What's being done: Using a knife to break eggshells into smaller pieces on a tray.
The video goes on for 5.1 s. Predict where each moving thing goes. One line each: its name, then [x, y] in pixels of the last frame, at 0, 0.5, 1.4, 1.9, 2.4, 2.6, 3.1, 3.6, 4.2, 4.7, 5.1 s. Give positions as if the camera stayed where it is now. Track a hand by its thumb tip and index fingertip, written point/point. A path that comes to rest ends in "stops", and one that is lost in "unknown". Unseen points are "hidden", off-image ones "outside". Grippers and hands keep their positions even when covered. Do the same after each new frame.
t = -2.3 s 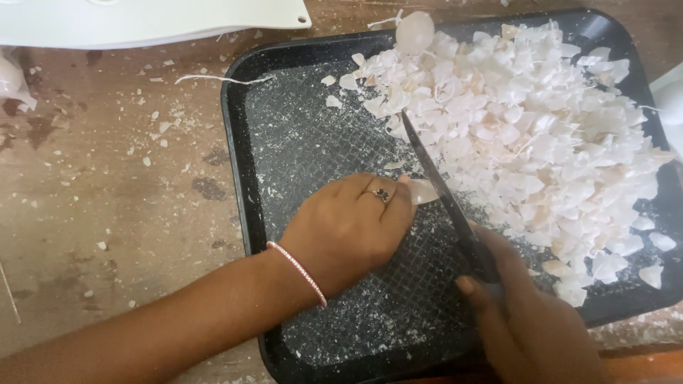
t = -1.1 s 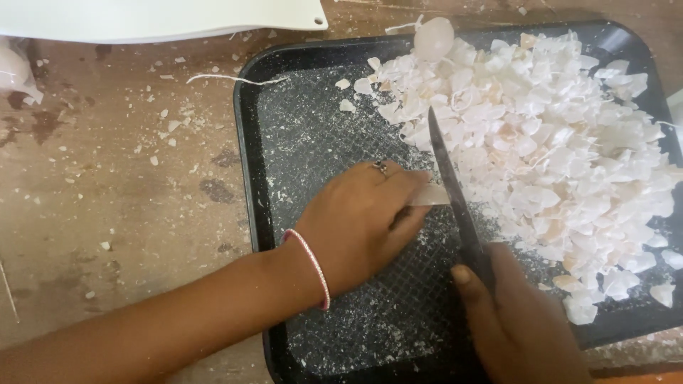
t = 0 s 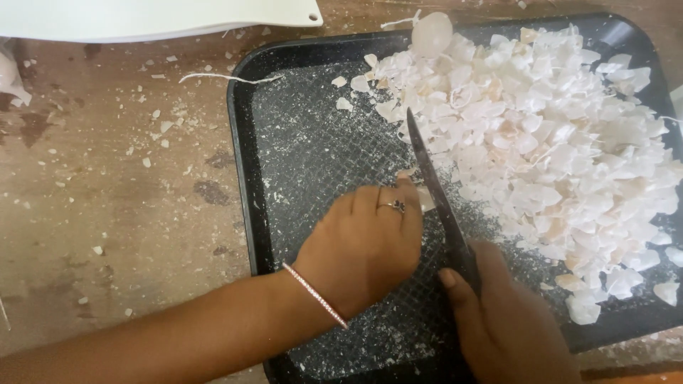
knife with blue and black handle: [449, 222] [449, 220] [446, 210] [441, 199] [439, 192] [441, 195] [445, 200] [438, 204] [445, 238] [456, 241] [468, 266]
left hand: [395, 213]/[403, 174] [399, 205]/[399, 180] [401, 207]/[399, 177] [399, 207]/[399, 174] [416, 201]/[401, 191] [418, 201]/[402, 178] [417, 201]/[404, 176] [416, 207]/[389, 213] [408, 200]/[380, 210] [401, 200]/[377, 214] [395, 196]/[371, 213]
right hand: [450, 270]/[464, 256] [448, 272]/[465, 270] [440, 250]/[467, 239] [436, 251]/[464, 243] [439, 241]/[455, 234] [441, 242]/[459, 231] [443, 234]/[440, 253] [445, 252]/[457, 236] [470, 311]/[486, 247] [478, 310]/[503, 258] [501, 344]/[504, 294]

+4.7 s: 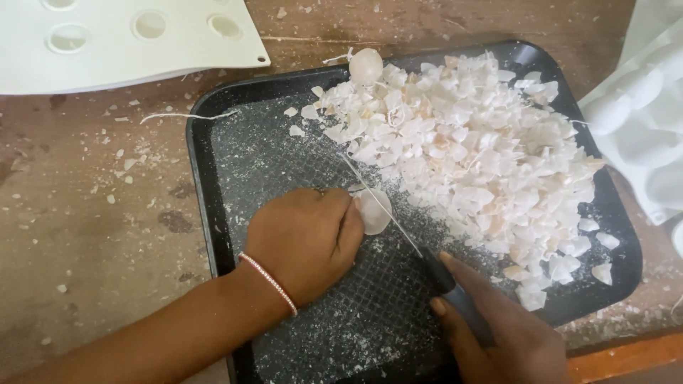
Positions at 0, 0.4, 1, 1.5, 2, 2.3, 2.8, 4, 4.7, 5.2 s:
knife with blue and black handle: [413, 244] [431, 268] [402, 235] [396, 219] [389, 224] [393, 220] [393, 224] [389, 235] stops
left hand: [356, 212]/[337, 226] [351, 208]/[333, 226] [349, 204]/[330, 219] [349, 201]/[331, 214] [349, 199]/[331, 212] [349, 199]/[331, 212] [350, 201]/[331, 216] [399, 112]/[389, 55] [411, 130]/[396, 53] [417, 130]/[393, 51]
right hand: [439, 304]/[453, 254] [468, 336]/[465, 290] [427, 300]/[431, 251] [418, 281]/[420, 227] [417, 284]/[413, 230] [417, 289]/[419, 234] [419, 286]/[419, 233] [408, 289]/[407, 232] [417, 288]/[415, 238] [417, 291]/[414, 233]

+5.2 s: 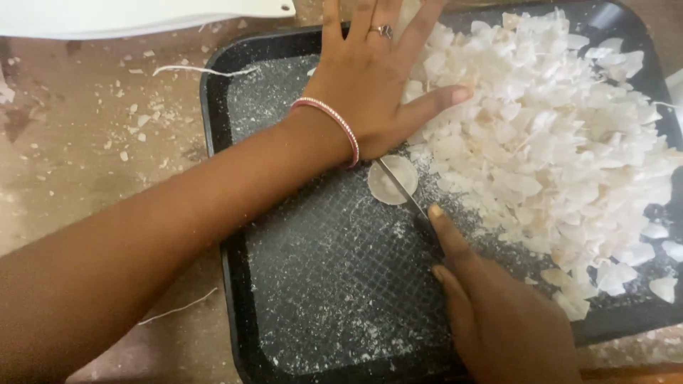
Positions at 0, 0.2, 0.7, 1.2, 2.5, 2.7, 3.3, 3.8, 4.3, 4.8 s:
knife with blue and black handle: [418, 209] [420, 201] [419, 202] [424, 198] [461, 118] [437, 132] [474, 109] [444, 129] [459, 151] [472, 183]
translucent whitish shell-like piece: [393, 179] [393, 179] [393, 179] [393, 179] [415, 195] [424, 197] [409, 183] [437, 200] [402, 164] [415, 178]
left hand: [459, 89]/outside [463, 87]/outside [464, 89]/outside [465, 81]/outside [413, 210]/[394, 186] [421, 203]/[412, 188] [416, 192]/[411, 175] [425, 211]/[427, 181] [391, 172]/[406, 134] [401, 179]/[407, 157]
right hand: [439, 275]/[442, 211] [440, 275]/[447, 213] [440, 274]/[447, 212] [454, 269]/[459, 202] [463, 193]/[467, 173] [450, 205]/[460, 172] [467, 196]/[470, 171] [462, 210]/[458, 175] [466, 196]/[449, 150] [488, 199]/[469, 178]

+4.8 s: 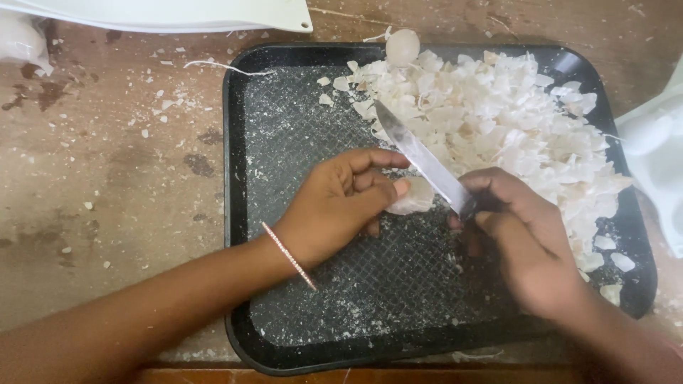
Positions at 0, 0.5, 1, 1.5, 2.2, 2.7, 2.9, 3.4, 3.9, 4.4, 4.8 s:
knife with blue and black handle: [459, 199] [478, 212] [464, 227] [444, 233] [462, 210] [449, 230] [443, 227] [440, 224] [443, 236] [458, 205] [452, 217]
translucent whitish shell-like piece: [411, 195] [427, 225] [422, 239] [412, 243] [420, 225] [416, 250] [413, 246] [420, 244] [403, 232] [402, 218] [400, 229]
left hand: [401, 190]/[407, 173] [424, 212]/[431, 216] [425, 224]/[424, 240] [421, 230]/[418, 244] [416, 210]/[435, 215] [416, 232]/[424, 243] [415, 233]/[419, 248] [418, 227]/[426, 243] [408, 209]/[420, 218] [401, 203]/[420, 201] [411, 209]/[422, 219]
right hand: [472, 213]/[457, 195] [431, 248]/[461, 232] [426, 256]/[457, 233] [432, 251]/[450, 244] [423, 250]/[469, 219] [417, 274]/[451, 229] [417, 270]/[443, 228] [423, 265]/[445, 222] [426, 252]/[463, 246] [429, 249]/[477, 235] [424, 263]/[472, 233]

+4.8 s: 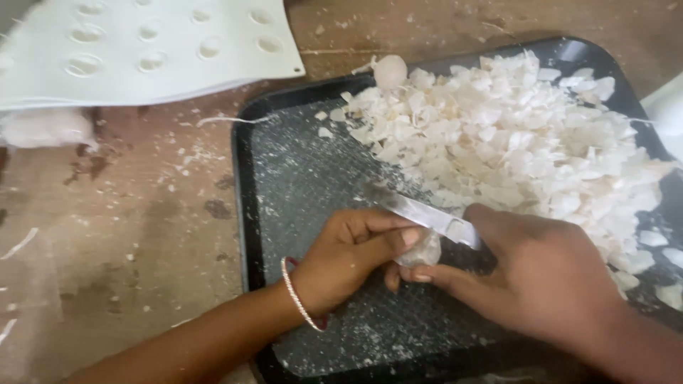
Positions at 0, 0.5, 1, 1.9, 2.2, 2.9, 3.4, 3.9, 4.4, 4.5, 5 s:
knife with blue and black handle: [463, 233] [466, 238] [450, 244] [437, 231] [446, 233] [439, 256] [437, 240] [437, 224] [470, 213] [464, 219] [450, 236]
translucent whitish shell-like piece: [419, 249] [426, 255] [425, 263] [420, 248] [418, 242] [421, 271] [418, 253] [397, 230] [408, 228] [411, 229] [421, 251]
left hand: [411, 233]/[428, 240] [418, 239]/[419, 265] [420, 251]/[414, 272] [409, 232]/[420, 235] [404, 227]/[414, 225] [418, 256]/[415, 260] [407, 236]/[419, 258] [383, 212]/[393, 210] [395, 219]/[409, 212] [397, 222]/[412, 218] [408, 237]/[421, 248]
right hand: [440, 284]/[488, 246] [429, 291]/[484, 253] [435, 288]/[456, 236] [422, 276]/[460, 241] [424, 261]/[470, 244] [428, 284]/[440, 251] [429, 268]/[454, 242] [442, 228]/[474, 246] [432, 241]/[478, 228] [425, 253]/[471, 224] [415, 279]/[465, 247]

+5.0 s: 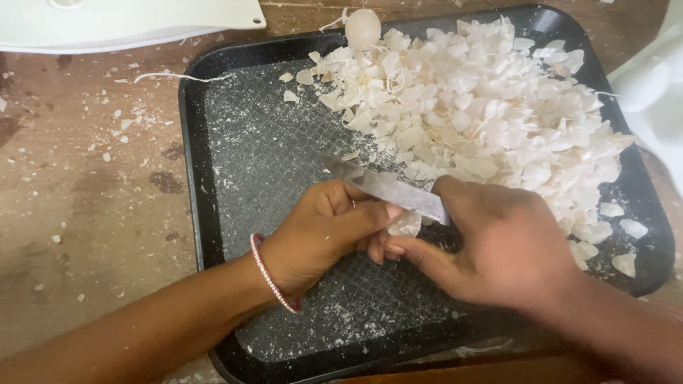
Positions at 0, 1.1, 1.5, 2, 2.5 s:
knife with blue and black handle: [432, 207] [440, 202] [441, 190] [430, 155] [490, 178]
translucent whitish shell-like piece: [403, 222] [392, 208] [401, 202] [404, 202] [407, 191]
left hand: [390, 207]/[403, 219] [380, 191]/[396, 193] [388, 192]/[405, 200] [390, 188]/[411, 185] [390, 182]/[411, 169]
right hand: [395, 253]/[447, 218] [414, 222]/[443, 201] [406, 226]/[453, 189] [448, 173]/[462, 193] [440, 187]/[463, 176]

